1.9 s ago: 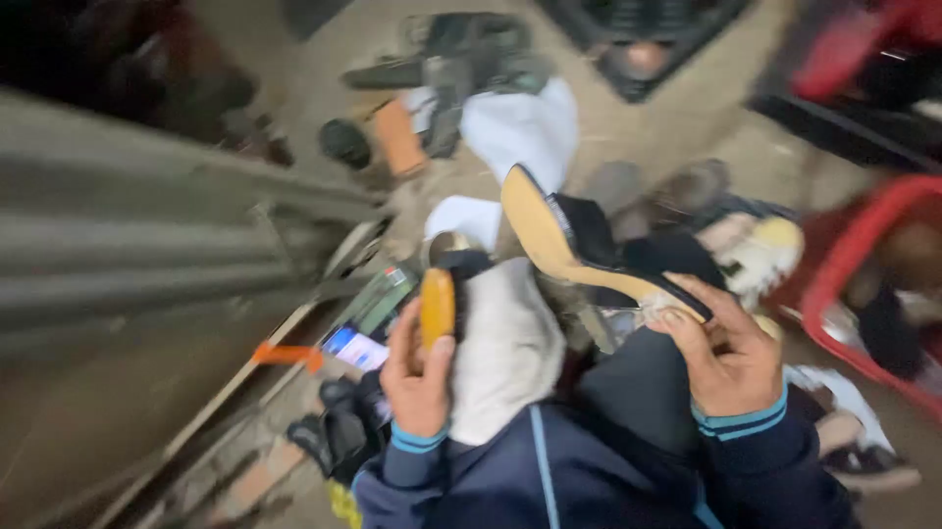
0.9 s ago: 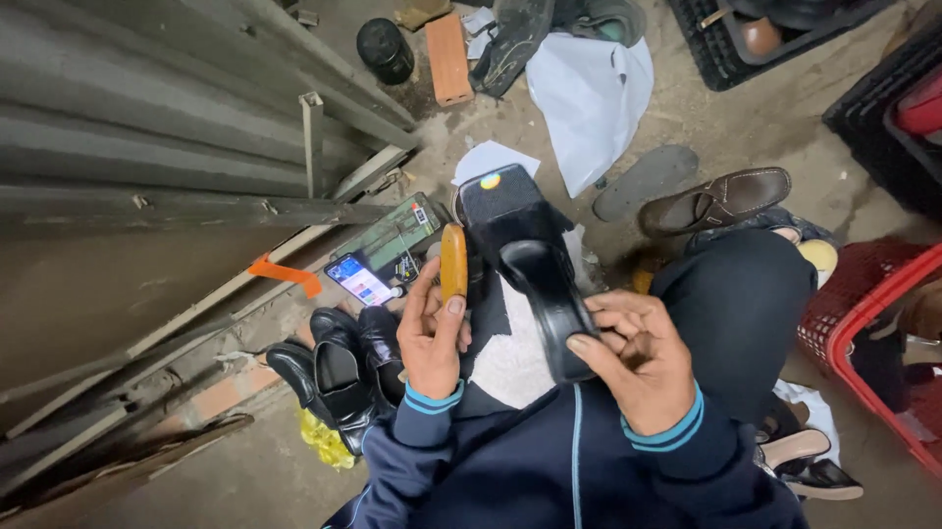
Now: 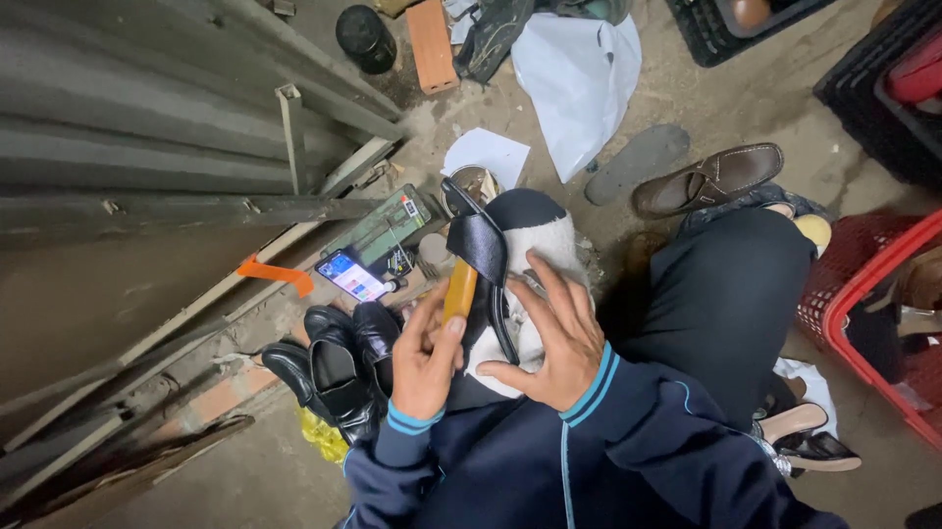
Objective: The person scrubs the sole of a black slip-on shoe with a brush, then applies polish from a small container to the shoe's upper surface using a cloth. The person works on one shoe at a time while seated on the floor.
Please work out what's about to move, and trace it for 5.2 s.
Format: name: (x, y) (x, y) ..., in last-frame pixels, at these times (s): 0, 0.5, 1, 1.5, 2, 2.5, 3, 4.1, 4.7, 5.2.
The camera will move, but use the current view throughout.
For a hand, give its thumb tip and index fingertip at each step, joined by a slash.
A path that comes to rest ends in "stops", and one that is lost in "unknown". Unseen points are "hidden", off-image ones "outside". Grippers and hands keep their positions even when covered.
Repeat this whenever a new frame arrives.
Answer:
wooden shoe brush: (461, 291) (474, 292) (470, 290) (466, 289) (469, 379) (463, 347) (476, 341) (488, 305) (615, 334) (598, 314)
black sandal with clear heel: (483, 269) (491, 264) (492, 269) (487, 269) (478, 286) (467, 269) (470, 256) (511, 263) (630, 253) (599, 269)
left hand: (453, 321)/(445, 286) (467, 327)/(461, 293) (461, 316)/(459, 283) (460, 320)/(454, 281) (497, 353)/(496, 309) (498, 347)/(488, 293) (509, 336)/(496, 283) (533, 332)/(476, 259) (594, 371)/(589, 306) (604, 336)/(590, 273)
right hand: (478, 367)/(508, 280) (483, 368)/(514, 280) (483, 373)/(513, 283) (527, 354)/(569, 266) (521, 370)/(516, 338) (534, 365)/(538, 335) (535, 361)/(559, 317) (589, 308)/(583, 269) (666, 276)/(698, 249) (674, 294)/(694, 270)

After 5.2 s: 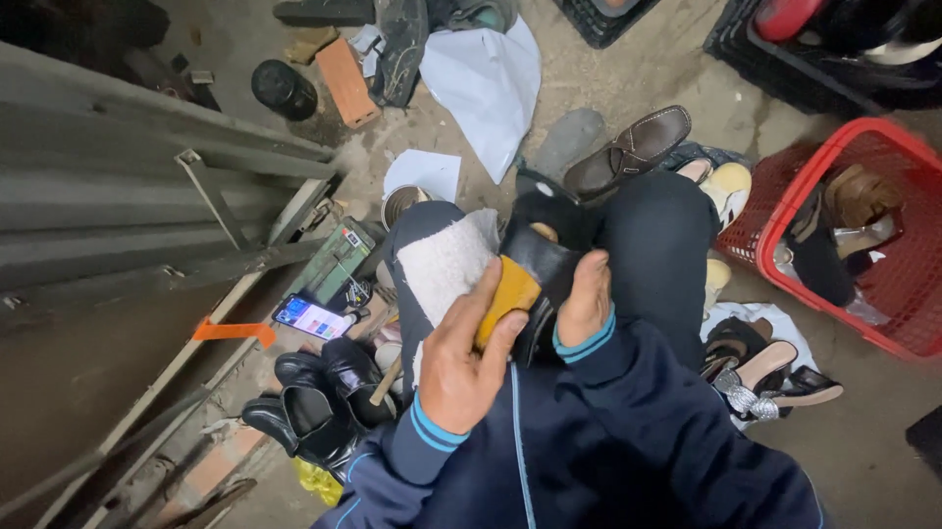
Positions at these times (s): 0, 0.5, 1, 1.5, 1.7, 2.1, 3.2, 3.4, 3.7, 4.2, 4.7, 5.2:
wooden shoe brush: (508, 298) (526, 308) (395, 312) (384, 260) (389, 259) (419, 299) (462, 310) (475, 314) (472, 313) (392, 306) (392, 294) (356, 291)
black sandal with clear heel: (545, 257) (589, 216) (507, 321) (492, 344) (494, 345) (506, 342) (520, 277) (522, 264) (510, 262) (513, 244) (504, 235) (476, 231)
left hand: (515, 319)/(494, 262) (520, 350)/(504, 294) (396, 353)/(365, 306) (388, 298)/(362, 254) (407, 306)/(383, 259) (420, 340)/(405, 285) (461, 346)/(441, 295) (474, 346)/(458, 297) (475, 341)/(459, 292) (446, 361)/(383, 272) (450, 347)/(381, 258) (409, 341)/(416, 307)
right hand: (618, 265)/(631, 238) (625, 238)/(647, 209) (516, 236)/(460, 309) (508, 248)/(464, 297) (507, 245)/(470, 286) (514, 241)/(486, 269) (567, 222)/(551, 222) (564, 284)/(570, 256) (544, 285)/(547, 258) (568, 186)/(540, 174) (585, 212)/(515, 170) (520, 310)/(474, 299)

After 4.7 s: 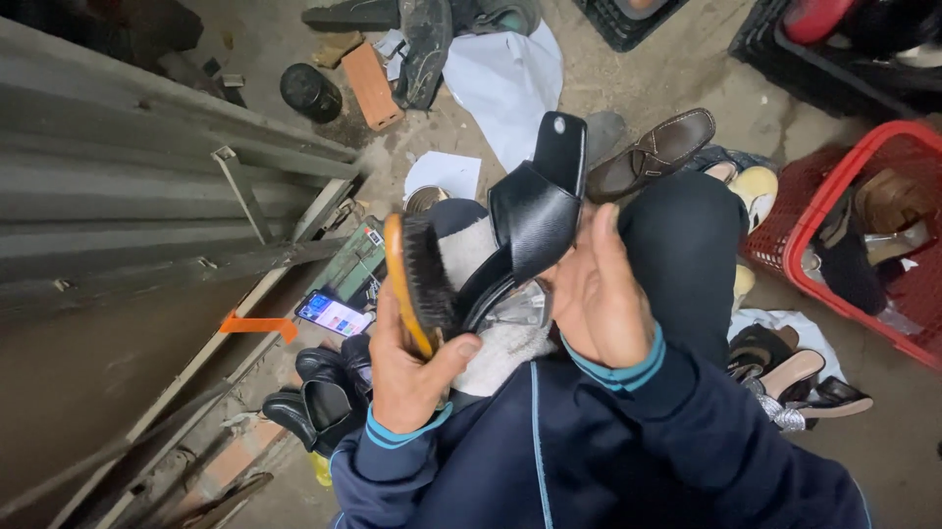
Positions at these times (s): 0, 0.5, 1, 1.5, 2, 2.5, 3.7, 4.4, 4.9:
wooden shoe brush: (415, 285) (382, 280) (389, 283) (394, 278) (402, 273) (420, 279) (454, 311) (414, 323) (414, 334)
black sandal with clear heel: (527, 228) (500, 223) (533, 224) (528, 224) (520, 223) (505, 245) (533, 265) (576, 234) (463, 271)
left hand: (471, 338)/(405, 250) (433, 330)/(439, 298) (453, 336)/(357, 234) (449, 324)/(392, 233) (447, 318)/(425, 262) (431, 293)/(486, 279) (423, 317)/(525, 345) (380, 343)/(465, 381) (427, 360)/(393, 321)
right hand: (610, 204)/(539, 164) (542, 301)/(497, 291) (565, 305)/(527, 289) (556, 310)/(527, 298) (552, 305)/(522, 286) (548, 290)/(489, 250) (544, 271)/(537, 238) (532, 278)/(543, 224) (479, 308)/(488, 276)

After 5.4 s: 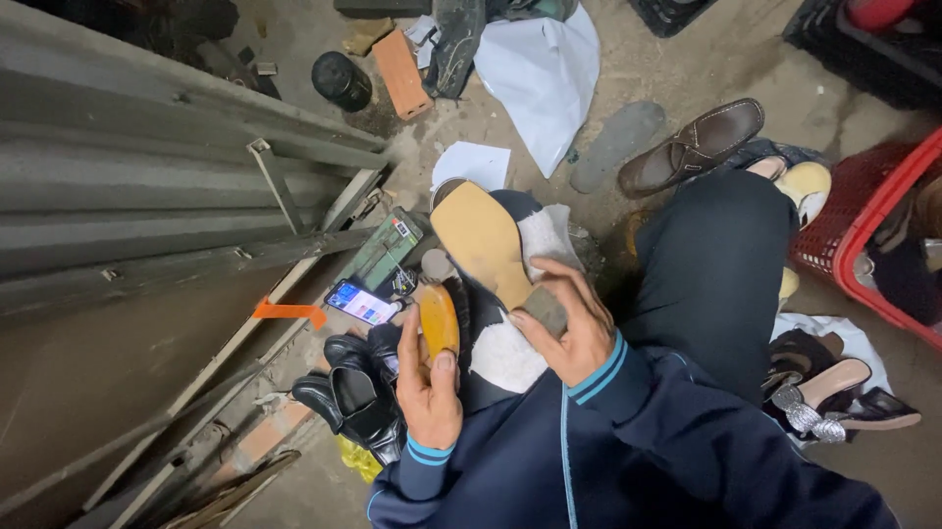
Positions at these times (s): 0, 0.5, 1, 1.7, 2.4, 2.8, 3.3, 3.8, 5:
wooden shoe brush: (440, 323) (440, 302) (465, 290) (454, 251) (459, 280) (430, 255) (434, 263) (442, 241) (473, 296)
black sandal with clear heel: (493, 257) (494, 260) (502, 261) (502, 258) (508, 258) (525, 272) (529, 299) (530, 275) (539, 274)
left hand: (441, 355)/(413, 316) (442, 332)/(413, 295) (467, 312)/(435, 267) (476, 274)/(448, 225) (469, 304)/(442, 254) (434, 287)/(400, 241) (444, 294)/(403, 242) (448, 267)/(415, 225) (478, 326)/(447, 283)
right hand: (516, 315)/(533, 286) (557, 325)/(528, 271) (561, 317)/(534, 275) (561, 314)/(533, 268) (553, 306)/(545, 256) (560, 295)/(566, 257) (560, 305)/(523, 315) (583, 309)/(564, 316) (554, 313)/(564, 262)

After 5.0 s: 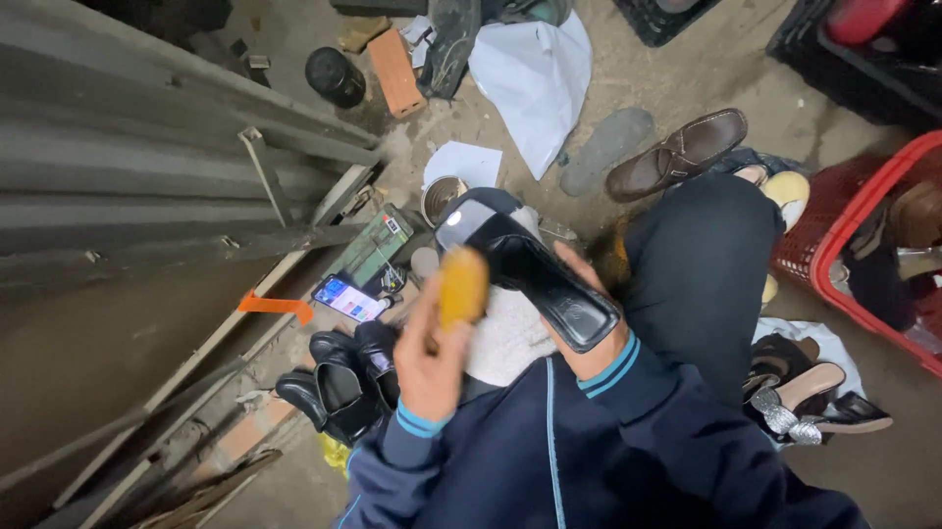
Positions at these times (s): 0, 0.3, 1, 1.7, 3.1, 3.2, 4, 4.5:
wooden shoe brush: (462, 291) (437, 263) (469, 314) (475, 308) (440, 252) (438, 252) (433, 241) (436, 255)
black sandal with clear heel: (527, 272) (525, 281) (490, 287) (492, 288) (532, 283) (535, 282) (532, 283) (526, 288)
left hand: (467, 321)/(436, 277) (440, 294)/(416, 254) (463, 348)/(466, 289) (471, 346)/(466, 278) (443, 269)/(416, 222) (450, 276)/(426, 228) (450, 268)/(420, 217) (449, 286)/(427, 239)
right hand: (541, 310)/(552, 259) (544, 307)/(542, 256) (534, 296)/(519, 265) (528, 309)/(517, 299) (549, 294)/(555, 249) (544, 294)/(551, 244) (524, 332)/(540, 241) (538, 332)/(538, 286)

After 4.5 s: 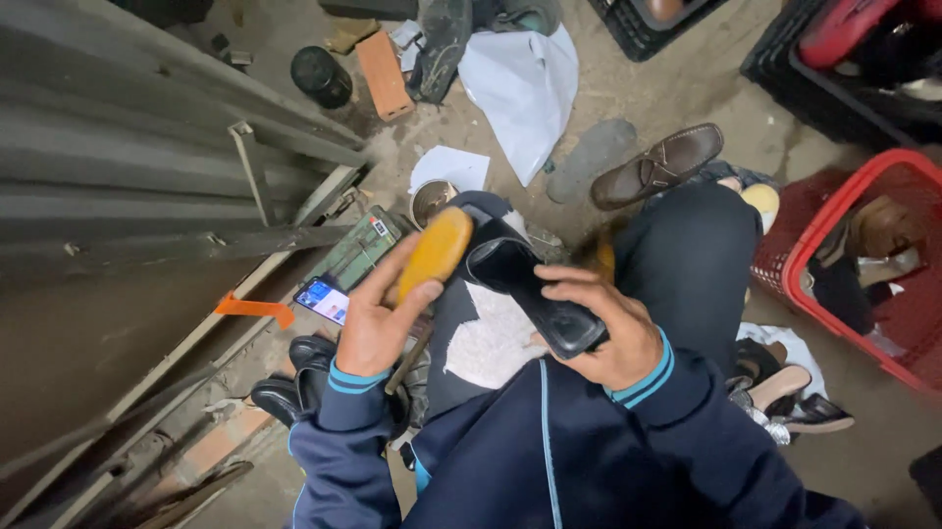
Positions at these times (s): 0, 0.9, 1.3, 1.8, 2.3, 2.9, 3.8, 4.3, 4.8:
wooden shoe brush: (436, 253) (438, 224) (465, 242) (455, 254) (447, 199) (454, 181) (479, 180) (475, 182) (427, 189)
black sandal with clear heel: (530, 287) (544, 236) (541, 235) (542, 230) outside (801, 385) (819, 383) (795, 368) (795, 368)
left hand: (449, 284)/(426, 237) (450, 249)/(413, 204) (475, 274)/(445, 220) (476, 273)/(445, 231) (449, 237)/(426, 204) (464, 220)/(437, 185) (498, 214)/(465, 196) (492, 214)/(455, 190) (449, 220)/(408, 200)
right hand: (540, 331)/(542, 284) (607, 227)/(606, 243) (608, 222)/(600, 232) (610, 222)/(604, 232) outside (749, 417)/(785, 397) (764, 379)/(781, 368) (905, 261)/(920, 261) (932, 279)/outside

